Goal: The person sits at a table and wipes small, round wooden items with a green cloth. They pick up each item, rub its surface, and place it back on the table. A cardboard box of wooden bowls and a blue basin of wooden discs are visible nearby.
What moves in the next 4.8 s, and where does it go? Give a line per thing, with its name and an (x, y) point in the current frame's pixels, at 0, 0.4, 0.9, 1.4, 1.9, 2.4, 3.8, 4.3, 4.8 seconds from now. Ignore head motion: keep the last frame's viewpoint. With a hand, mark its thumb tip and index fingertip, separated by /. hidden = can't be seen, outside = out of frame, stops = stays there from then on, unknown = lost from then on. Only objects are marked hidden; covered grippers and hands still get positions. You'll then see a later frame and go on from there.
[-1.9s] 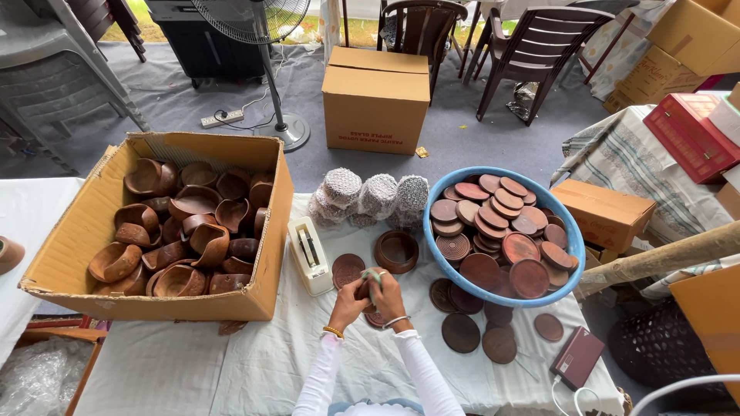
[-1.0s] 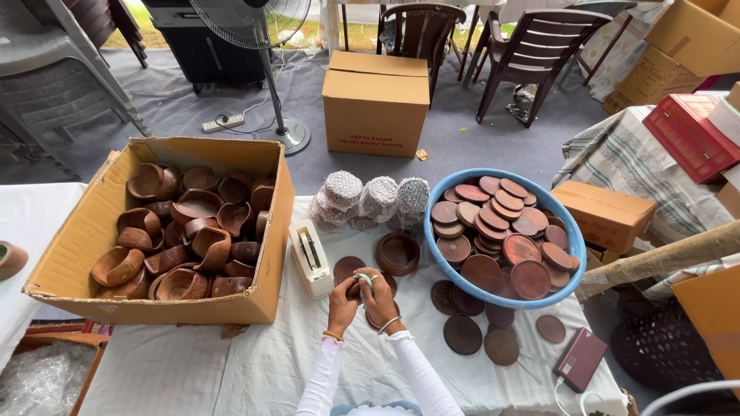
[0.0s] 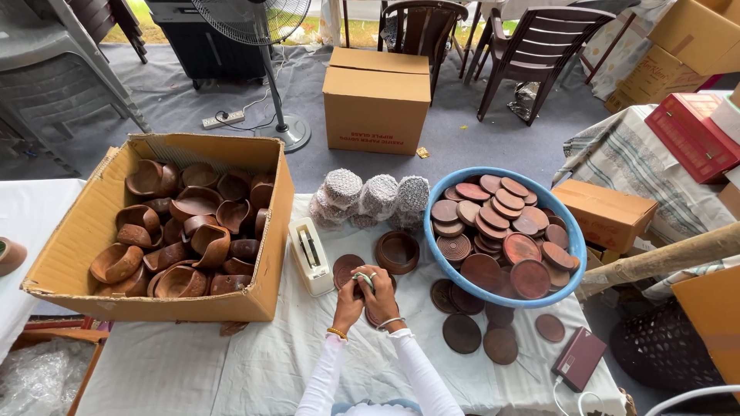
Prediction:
round wooden coaster: (360, 289) (360, 288) (351, 277) (363, 284) (353, 291) (353, 290) (360, 308) (362, 303) (366, 300)
green cloth: (364, 278) (364, 276) (363, 306) (381, 275) (349, 280) (356, 279) (358, 293) (366, 292) (371, 297)
left hand: (366, 293)/(367, 277) (364, 290)/(364, 275) (346, 276)/(343, 268) (346, 273)/(366, 268) (343, 274)/(370, 267) (341, 274)/(367, 268) (346, 288)/(361, 288) (345, 292)/(366, 287) (349, 291)/(367, 280)
right hand: (362, 273)/(357, 269) (363, 273)/(358, 268) (361, 282)/(369, 280) (371, 277)/(383, 266) (357, 293)/(348, 273) (361, 294)/(354, 274) (366, 300)/(355, 285) (365, 296)/(362, 292) (373, 300)/(371, 290)

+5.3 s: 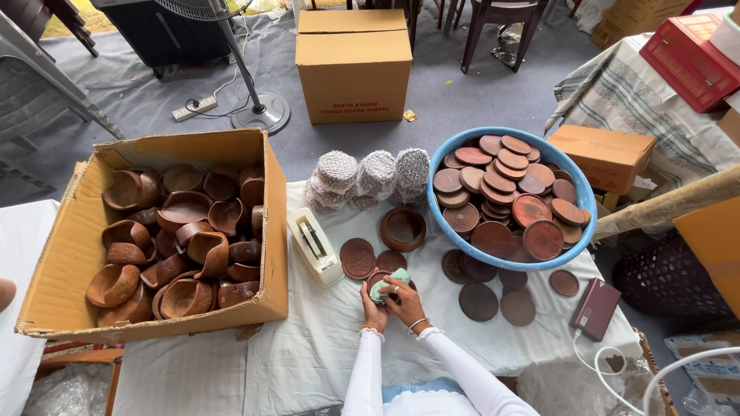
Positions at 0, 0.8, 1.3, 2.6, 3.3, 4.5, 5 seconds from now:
green cloth: (388, 285) (390, 282) (385, 275) (398, 273) (386, 273) (380, 289) (378, 268)
right hand: (383, 296)/(381, 287) (387, 288)/(386, 273) (380, 286)/(376, 275) (395, 277)/(400, 267) (384, 278)/(389, 269) (379, 291)/(384, 277) (377, 273)/(382, 261)

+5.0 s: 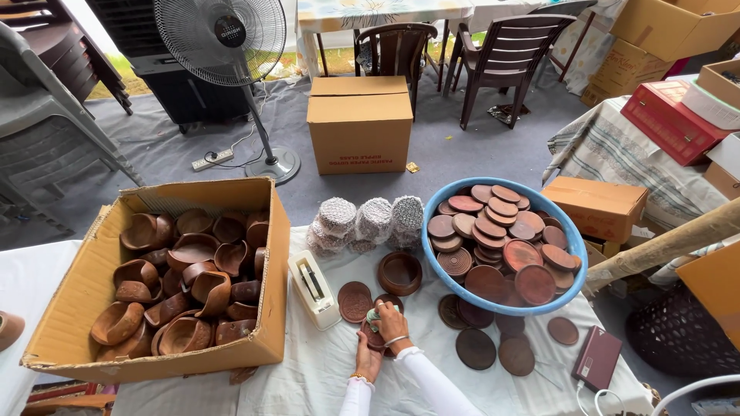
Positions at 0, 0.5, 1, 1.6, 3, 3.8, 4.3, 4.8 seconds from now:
round wooden coaster: (375, 333) (376, 330) (377, 332) (378, 334) (378, 338) (377, 336) (376, 333) (359, 315)
green cloth: (373, 317) (375, 338) (385, 330) (381, 321) (380, 324) (381, 325) (375, 323) (374, 308)
left hand: (357, 328)/(372, 318) (358, 322)/(377, 316) (358, 327)/(372, 317) (359, 330)/(370, 318) (371, 332)/(372, 321) (357, 333)/(370, 324) (378, 335)/(374, 318) (366, 321)/(361, 301)
right hand: (372, 322)/(377, 309) (372, 339)/(378, 325) (383, 335)/(390, 322) (379, 323)/(385, 310) (378, 326)/(384, 313) (379, 328)/(386, 316) (375, 326)/(381, 312) (373, 307)/(374, 291)

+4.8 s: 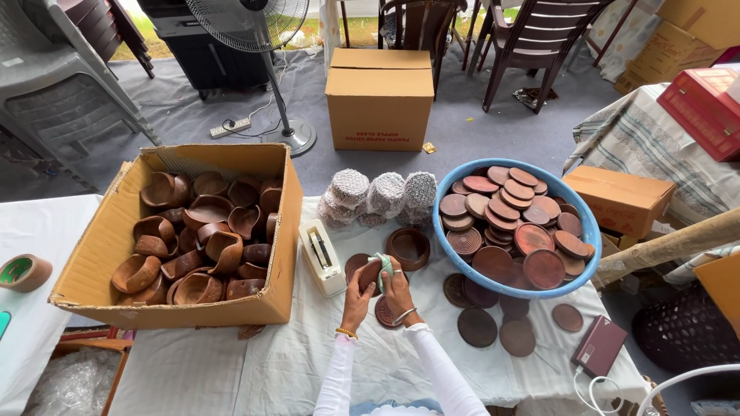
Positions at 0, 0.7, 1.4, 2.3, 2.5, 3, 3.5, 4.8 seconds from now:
green cloth: (384, 269) (375, 272) (373, 265) (384, 272) (383, 289) (378, 272) (384, 268) (384, 274)
left hand: (375, 281)/(372, 263) (375, 288)/(378, 271) (373, 273)/(374, 264) (374, 278)/(372, 265) (375, 273)/(373, 264) (373, 292)/(373, 280) (378, 283)/(375, 269) (382, 288)/(378, 277)
right hand: (383, 269)/(385, 254) (374, 277)/(375, 262) (377, 271)/(378, 256) (384, 273)/(386, 261) (384, 278)/(385, 274) (380, 280)/(377, 266) (386, 268)/(383, 259) (387, 273)/(386, 266)

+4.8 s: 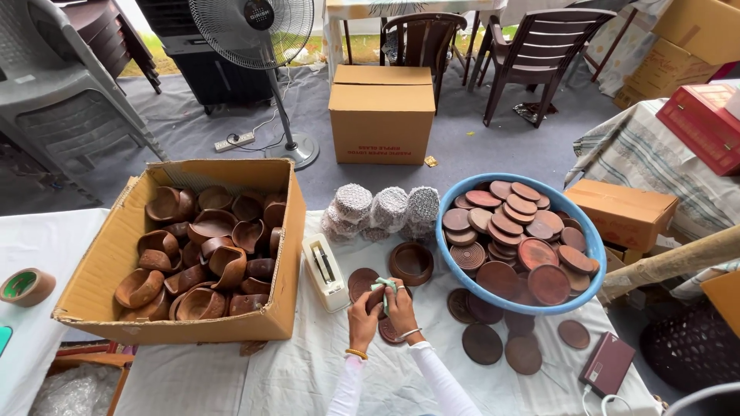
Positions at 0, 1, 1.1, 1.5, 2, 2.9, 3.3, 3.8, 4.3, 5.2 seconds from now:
green cloth: (385, 289) (367, 297) (369, 295) (377, 295) (382, 292) (372, 287) (387, 295) (368, 285) (380, 278) (383, 279)
right hand: (387, 288)/(387, 281) (376, 306)/(369, 295) (374, 306)/(368, 293) (381, 299)/(380, 288) (384, 296)/(382, 285) (374, 297)/(372, 284) (381, 294)/(386, 278) (378, 298)/(368, 279) (386, 286)/(380, 273) (385, 281)/(383, 272)

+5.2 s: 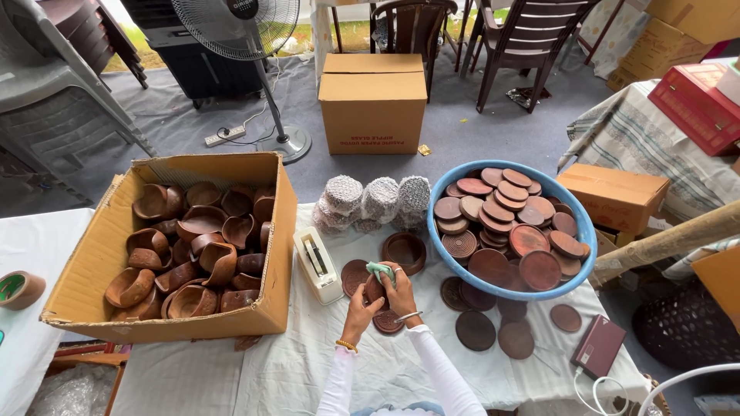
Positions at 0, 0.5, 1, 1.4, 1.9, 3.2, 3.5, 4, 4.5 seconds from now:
round wooden coaster: (375, 289) (373, 290) (366, 301) (377, 290) (375, 290) (368, 278) (368, 280) (363, 282) (373, 289)
green cloth: (379, 270) (373, 268) (355, 291) (379, 270) (375, 272) (377, 274) (356, 285) (365, 292) (367, 292)
left hand: (381, 296)/(376, 284) (382, 296)/(375, 279) (371, 306)/(370, 301) (383, 301)/(380, 285) (381, 299)/(376, 288) (354, 274)/(363, 263) (355, 278)/(359, 266) (349, 278)/(356, 267) (356, 283)/(363, 273)
right hand: (381, 272)/(379, 264) (381, 268)/(376, 266) (363, 293)/(354, 285) (389, 270)/(385, 267) (380, 272)/(375, 269) (383, 278)/(383, 265) (366, 302)/(359, 270) (383, 297)/(366, 285) (367, 299)/(368, 292)

